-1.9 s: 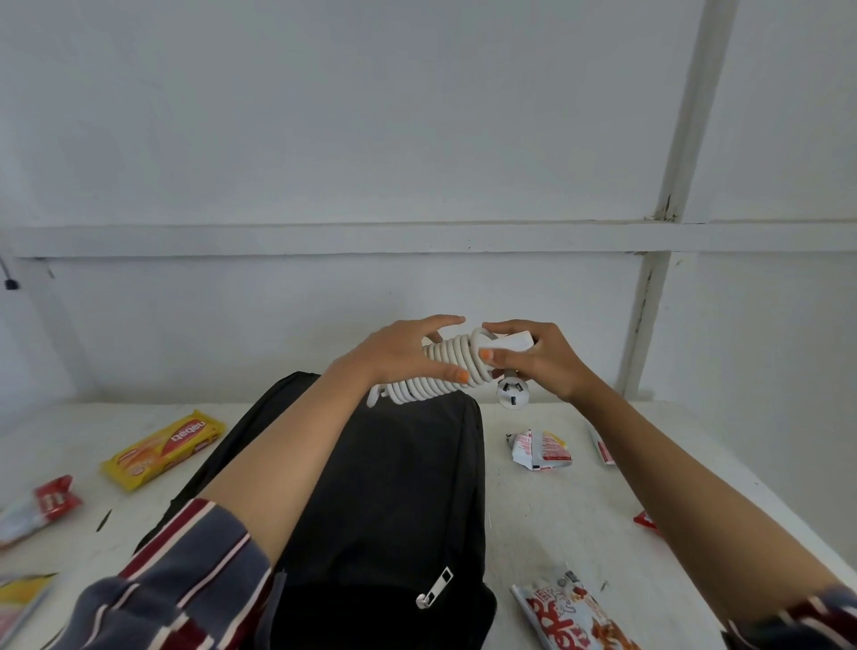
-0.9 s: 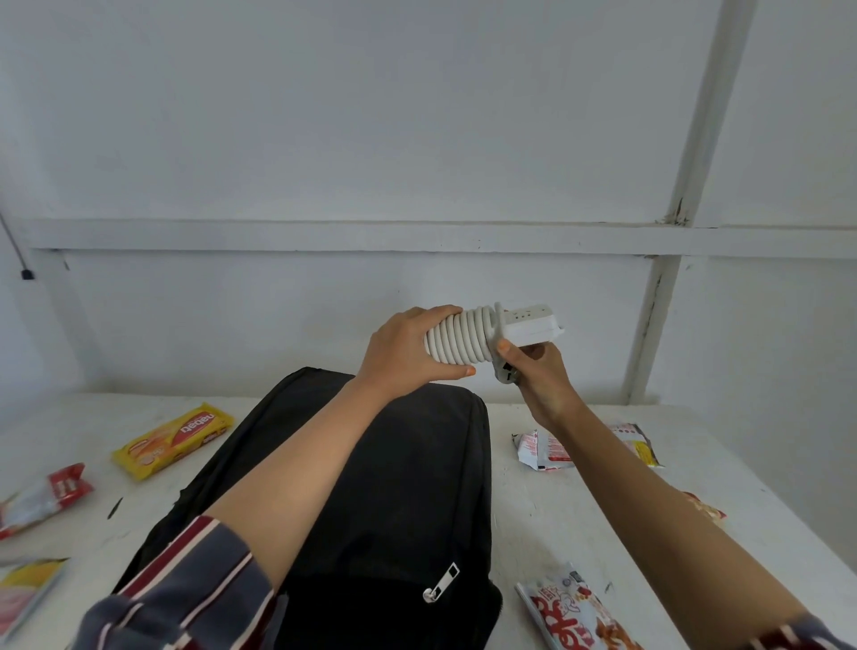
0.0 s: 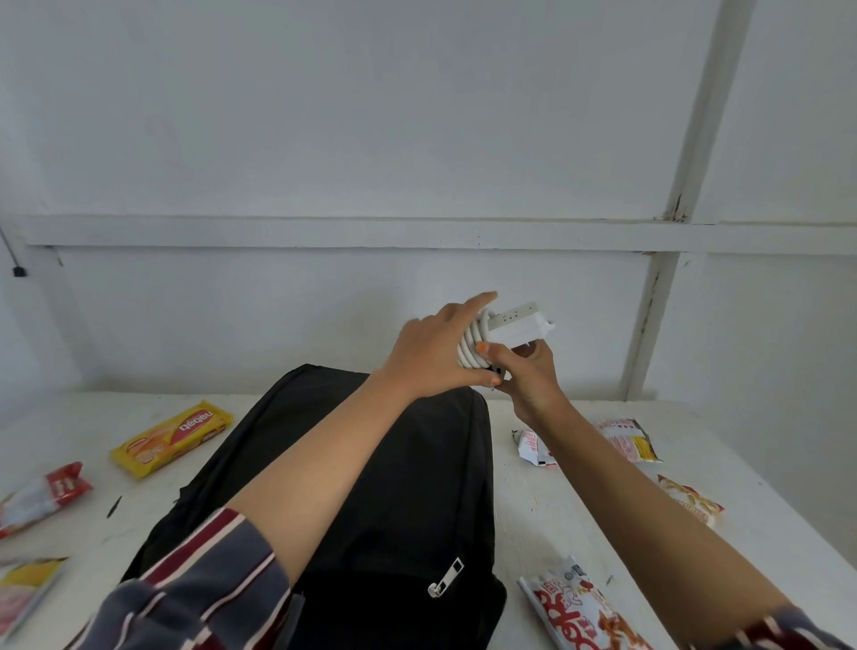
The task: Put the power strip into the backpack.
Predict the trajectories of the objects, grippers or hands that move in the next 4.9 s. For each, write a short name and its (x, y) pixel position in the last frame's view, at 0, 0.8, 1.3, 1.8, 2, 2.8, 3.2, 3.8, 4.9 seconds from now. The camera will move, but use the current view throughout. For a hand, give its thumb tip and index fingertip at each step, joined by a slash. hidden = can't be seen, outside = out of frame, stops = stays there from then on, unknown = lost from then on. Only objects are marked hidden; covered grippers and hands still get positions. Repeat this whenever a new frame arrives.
white power strip with coiled cord: (479, 338) (450, 371) (450, 381) (455, 377) (461, 376) (456, 372) (455, 378) (464, 390) (373, 451)
left hand: (500, 375)/(491, 297) (484, 379)/(476, 355) (478, 399)/(477, 339) (490, 437)/(480, 335) (492, 438)/(476, 330) (463, 420)/(469, 346) (477, 416)/(485, 342) (488, 417)/(478, 347) (342, 512)/(343, 432)
right hand: (473, 346)/(486, 322) (484, 334)/(468, 350) (465, 361)/(469, 364) (470, 355)/(480, 357) (474, 351)/(486, 354) (477, 378)/(485, 341) (492, 413)/(463, 336) (485, 434)/(479, 342) (413, 494)/(409, 406)

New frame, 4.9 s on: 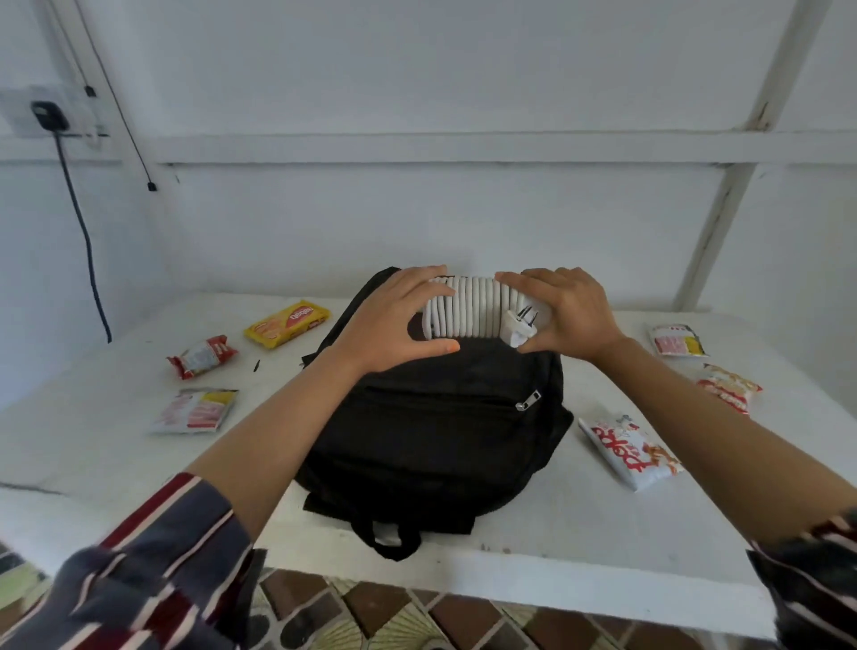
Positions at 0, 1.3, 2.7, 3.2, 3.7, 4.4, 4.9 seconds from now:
white power strip with coiled cord: (475, 307) (432, 393) (435, 401) (435, 407) (436, 408) stops
black backpack: (435, 402) (443, 382) (450, 382) (449, 380) (447, 381) (444, 381) (440, 383)
left hand: (456, 343)/(452, 291) (377, 416)/(393, 401) (403, 393)/(425, 369) (405, 397)/(428, 373) (405, 396)/(428, 375) (406, 393)/(425, 380) (402, 381)/(405, 387)
right hand: (503, 343)/(503, 276) (492, 435)/(487, 355) (459, 436)/(491, 381) (465, 458)/(487, 370) (527, 442)/(506, 417) (464, 455)/(451, 440) (479, 442)/(470, 444)

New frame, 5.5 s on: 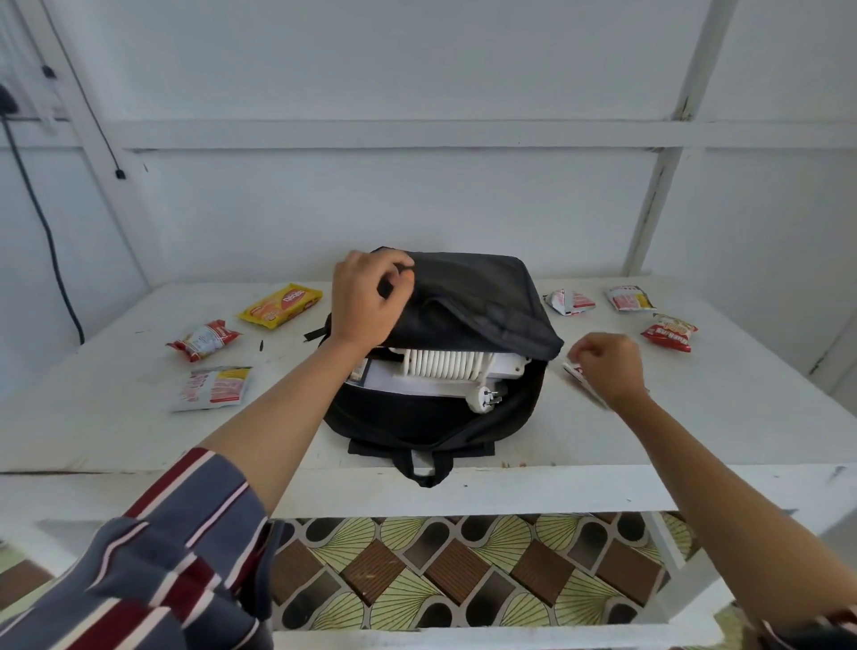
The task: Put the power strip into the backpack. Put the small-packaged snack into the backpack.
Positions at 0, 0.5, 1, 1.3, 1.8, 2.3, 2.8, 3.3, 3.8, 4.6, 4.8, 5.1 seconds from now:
flat white, pink and yellow snack packet: (213, 389) (213, 389) (213, 389) (213, 389) (209, 389) (221, 361) (369, 295) (473, 315) (467, 317) (423, 337) (422, 336) (414, 316)
red and silver snack packet: (204, 340) (204, 340) (204, 340) (204, 340) (199, 337) (211, 316) (335, 268) (429, 289) (418, 281) stops
left hand: (405, 266)/(410, 262) (415, 407)/(414, 387) (286, 333)/(279, 317) (203, 348)/(197, 333) (199, 352)/(196, 320) (211, 335)/(217, 300) (334, 291)/(344, 250) (423, 313)/(436, 275) (413, 348)/(422, 334) (408, 308)/(420, 298) (420, 352)/(423, 302) (410, 329)/(422, 298)
right hand: (589, 354)/(566, 356) (498, 383)/(499, 333) (338, 328)/(334, 288) (225, 376)/(228, 336) (197, 416)/(199, 370) (218, 384)/(214, 345) (370, 320)/(360, 278) (471, 340)/(453, 304) (469, 339)/(453, 312) (432, 362)/(425, 313) (442, 355)/(445, 283) (437, 315)/(445, 274)

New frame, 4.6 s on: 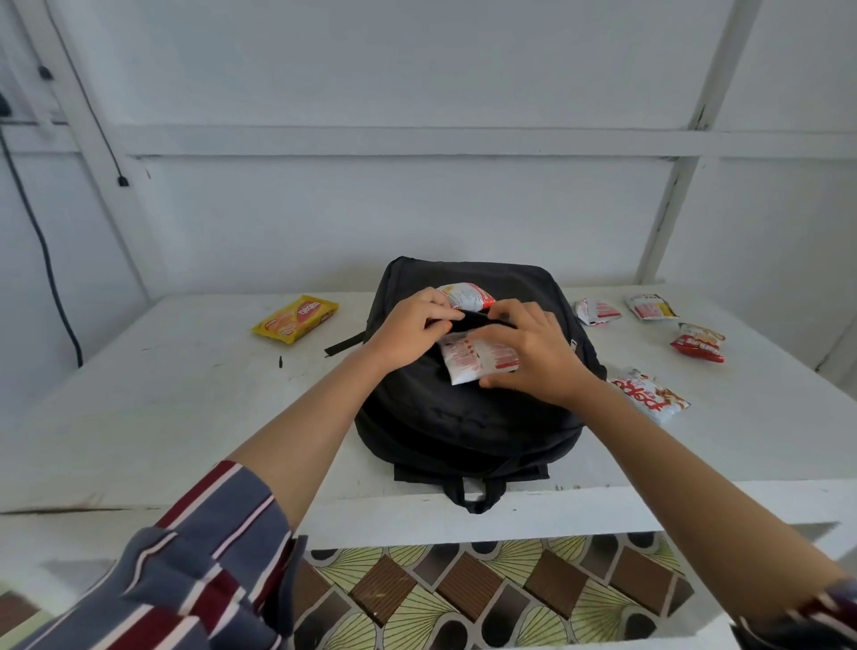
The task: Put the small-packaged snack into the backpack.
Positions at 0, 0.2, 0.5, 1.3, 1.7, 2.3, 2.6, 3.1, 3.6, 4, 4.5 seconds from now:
flat white, pink and yellow snack packet: (479, 357) (477, 355) (463, 334) (462, 322) (462, 322) (462, 322) (462, 322) hidden hidden hidden hidden
red and silver snack packet: (465, 296) (465, 296) (465, 296) (451, 285) (466, 272) (511, 309) (485, 344) (468, 321) (468, 312) (462, 299) hidden
left hand: (449, 324)/(460, 312) (465, 370)/(463, 317) (451, 345)/(462, 312) (455, 346)/(461, 317) (454, 354)/(461, 319) (454, 330)/(464, 278) (456, 307)/(467, 271) (455, 299)/(466, 267) (454, 297)/(466, 268) (453, 294)/(463, 268) (451, 310)/(465, 312)
right hand: (478, 380)/(468, 329) (487, 373)/(487, 297) (476, 330)/(483, 287) (450, 284)/(447, 260) (461, 283)/(459, 262) (535, 323)/(513, 292) (496, 346)/(471, 322) (477, 334)/(469, 296) (449, 344)/(444, 321) (446, 330)/(442, 314) (466, 355)/(452, 325)

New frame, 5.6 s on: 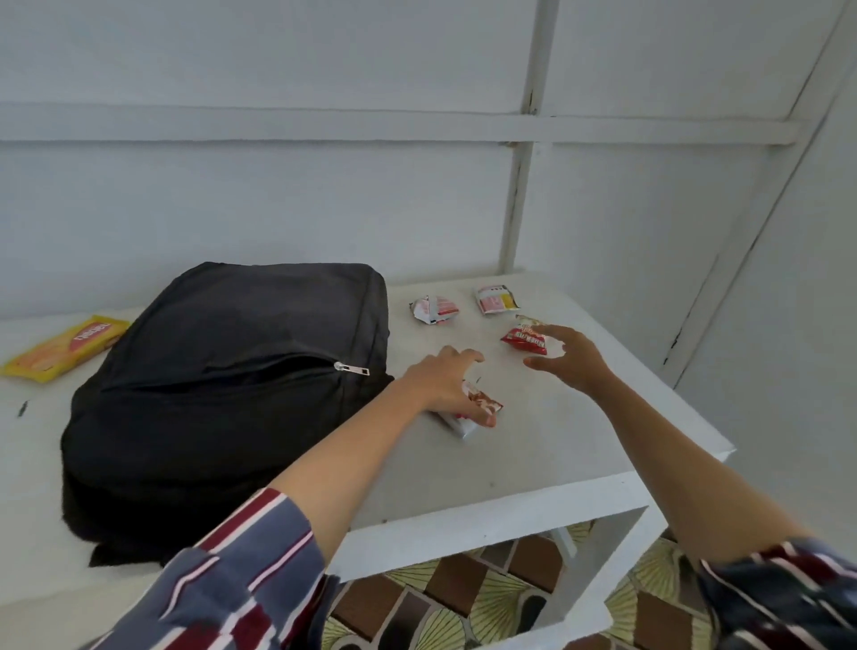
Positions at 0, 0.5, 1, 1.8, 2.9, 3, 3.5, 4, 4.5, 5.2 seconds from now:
black backpack: (228, 395) (228, 395) (228, 395) (228, 395) (228, 395) (227, 404) (221, 406) (209, 407) stops
red and cream snack packet: (530, 338) (527, 336) (509, 322) (255, 283) (197, 356) (189, 355) (256, 355) (270, 332) (246, 331) (246, 331)
white Popo snack packet with red lettering: (469, 407) (477, 386) (477, 343) (96, 334) outside stops
left hand: (493, 422)/(484, 357) (471, 411)/(475, 355) (464, 365)/(468, 320) (189, 344)/(222, 288) (193, 353)/(212, 329) (182, 337)/(198, 328) (203, 347)/(217, 307) (201, 352)/(214, 297) (200, 349)/(214, 298) (197, 356)/(213, 308)
right hand: (524, 362)/(533, 329) (519, 356)/(520, 322) (510, 336)/(502, 309) (261, 301)/(255, 266) (241, 362)/(207, 332) (237, 362)/(204, 329) (268, 363)/(262, 331) (277, 351)/(286, 340) (278, 343)/(292, 262) (210, 270)/(211, 248)

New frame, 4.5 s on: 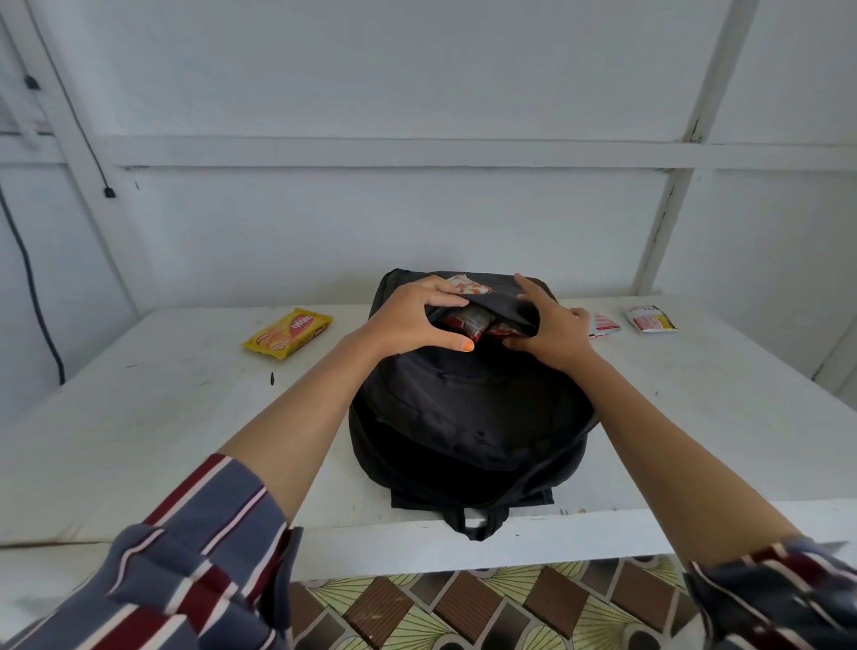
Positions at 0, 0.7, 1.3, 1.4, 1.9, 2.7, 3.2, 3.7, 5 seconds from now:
white Popo snack packet with red lettering: (467, 285) (467, 285) (511, 264) (532, 288) (495, 365) (450, 334) (441, 325) (432, 324) hidden
left hand: (470, 341)/(470, 299) (469, 346)/(469, 308) (455, 335)/(467, 300) (456, 328)/(469, 292) (452, 286)/(465, 289) (445, 295)/(464, 298) (450, 294)/(464, 299) (451, 299)/(467, 300) (518, 298)/(515, 318)
right hand: (503, 342)/(519, 274) (474, 276)/(465, 259) (523, 263)/(526, 251) (546, 281)/(537, 265) (492, 349)/(475, 337) (441, 362)/(427, 343) (447, 355)/(429, 333) (429, 343)/(419, 319) (572, 329)/(556, 313)

